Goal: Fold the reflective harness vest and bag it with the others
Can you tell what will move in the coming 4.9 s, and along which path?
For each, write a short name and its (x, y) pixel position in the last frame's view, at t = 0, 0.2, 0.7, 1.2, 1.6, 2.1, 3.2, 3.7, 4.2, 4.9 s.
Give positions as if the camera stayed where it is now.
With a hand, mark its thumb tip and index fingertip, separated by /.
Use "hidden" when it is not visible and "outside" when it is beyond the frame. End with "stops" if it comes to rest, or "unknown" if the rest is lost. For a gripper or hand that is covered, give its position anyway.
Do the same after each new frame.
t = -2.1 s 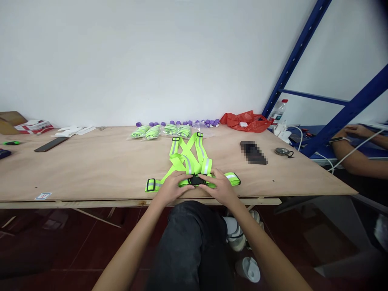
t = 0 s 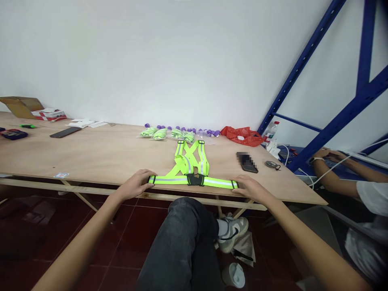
left hand: (155, 183)/(158, 175) (155, 183)/(158, 174) (200, 200)/(207, 186) (200, 196)/(201, 180) (200, 196)/(201, 181) (200, 195)/(202, 181) (192, 189)/(196, 178) (192, 196)/(188, 178) (189, 197)/(187, 177) (185, 195)/(189, 180)
right hand: (232, 190)/(227, 180) (231, 190)/(227, 182) (212, 163)/(210, 158) (197, 163)/(198, 157) (196, 157)/(199, 152) (194, 156)/(193, 154) (186, 153)/(184, 152) (182, 160)/(177, 156) (181, 153)/(181, 148) (212, 173)/(209, 167)

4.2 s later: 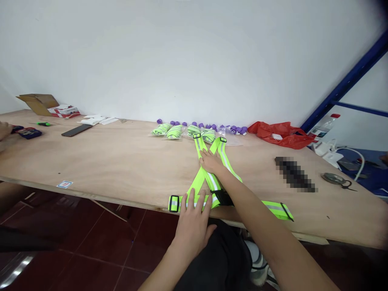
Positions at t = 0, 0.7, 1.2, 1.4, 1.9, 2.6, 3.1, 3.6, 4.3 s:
neon yellow reflective harness vest: (212, 176) (217, 177) (218, 179) (219, 179) (218, 181) (221, 183) (219, 181) (220, 181) (221, 175)
left hand: (216, 223)/(212, 195) (211, 222)/(216, 201) (172, 201)/(168, 201) (179, 202)/(172, 199) (173, 200)/(167, 196) (181, 197)/(177, 184) (179, 186)/(178, 191) (181, 178)/(182, 178) (177, 178)/(179, 173)
right hand: (200, 157)/(199, 150) (254, 197)/(245, 184) (284, 206)/(282, 201) (276, 204)/(274, 200) (279, 206)/(274, 196) (270, 210)/(262, 194) (266, 209)/(257, 193) (271, 196)/(264, 184) (280, 191)/(265, 191)

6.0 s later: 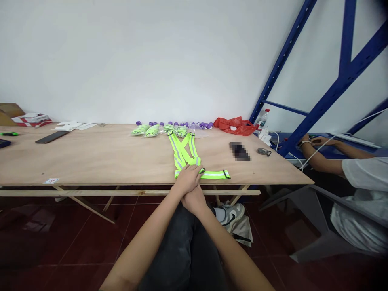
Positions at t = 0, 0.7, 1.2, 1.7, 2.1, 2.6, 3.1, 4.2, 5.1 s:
left hand: (204, 173)/(205, 168) (200, 179)/(204, 171) (200, 178)/(204, 172) (199, 179)/(203, 173) (197, 187)/(202, 176) (196, 196)/(201, 188) (177, 185)/(180, 173) (197, 187)/(199, 173) (177, 185)/(181, 177)
right hand: (180, 192)/(177, 177) (220, 187)/(215, 181) (222, 174)/(223, 171) (224, 167)/(225, 163) (185, 165)/(182, 166) (179, 174)/(179, 173) (182, 177)/(178, 174) (205, 183)/(200, 174) (197, 182)/(190, 172)

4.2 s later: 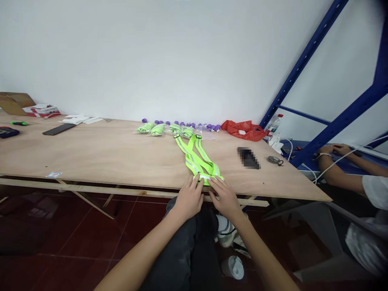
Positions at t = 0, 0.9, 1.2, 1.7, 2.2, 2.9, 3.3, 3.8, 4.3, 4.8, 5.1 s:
neon yellow reflective harness vest: (199, 162) (188, 165) stops
left hand: (201, 194)/(204, 179) (180, 190)/(185, 181) (181, 191)/(184, 181) (184, 190)/(185, 182) (184, 189)/(184, 184) (183, 187)/(183, 187) stops
right hand: (211, 190)/(205, 179) (202, 189)/(196, 177) (201, 188)/(196, 181) (201, 190)/(194, 182) (201, 192)/(194, 183) (200, 192)/(197, 185) (200, 190)/(197, 185) stops

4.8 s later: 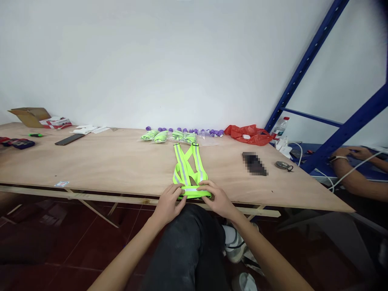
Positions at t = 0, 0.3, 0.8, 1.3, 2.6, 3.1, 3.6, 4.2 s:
neon yellow reflective harness vest: (190, 172) (191, 173) (192, 173) (191, 173) (193, 169) (194, 169) (200, 175) (203, 175)
left hand: (185, 195)/(185, 197) (185, 195)/(185, 197) (185, 196)/(185, 197) (185, 199)/(188, 195) (188, 176)/(187, 180) (188, 174)/(188, 178) (195, 181)/(196, 184) (200, 195)/(200, 183)
right hand: (204, 196)/(197, 192) (203, 197)/(197, 193) (206, 197)/(199, 193) (202, 203)/(198, 192) (201, 176)/(201, 179) (200, 175)/(202, 175) (207, 188)/(207, 186) (210, 194)/(208, 187)

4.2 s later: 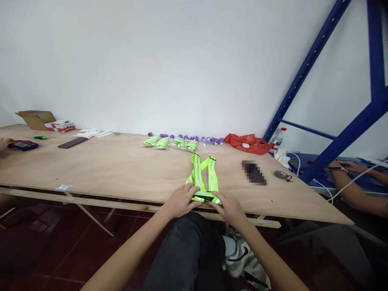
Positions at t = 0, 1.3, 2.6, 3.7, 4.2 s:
left hand: (201, 203)/(201, 190) (197, 181)/(198, 176) (208, 212)/(204, 193) (200, 174)/(200, 177) (197, 173)/(199, 176)
right hand: (210, 202)/(209, 194) (210, 179)/(208, 183) (210, 207)/(210, 193) (206, 177)/(213, 182) (212, 179)/(211, 184)

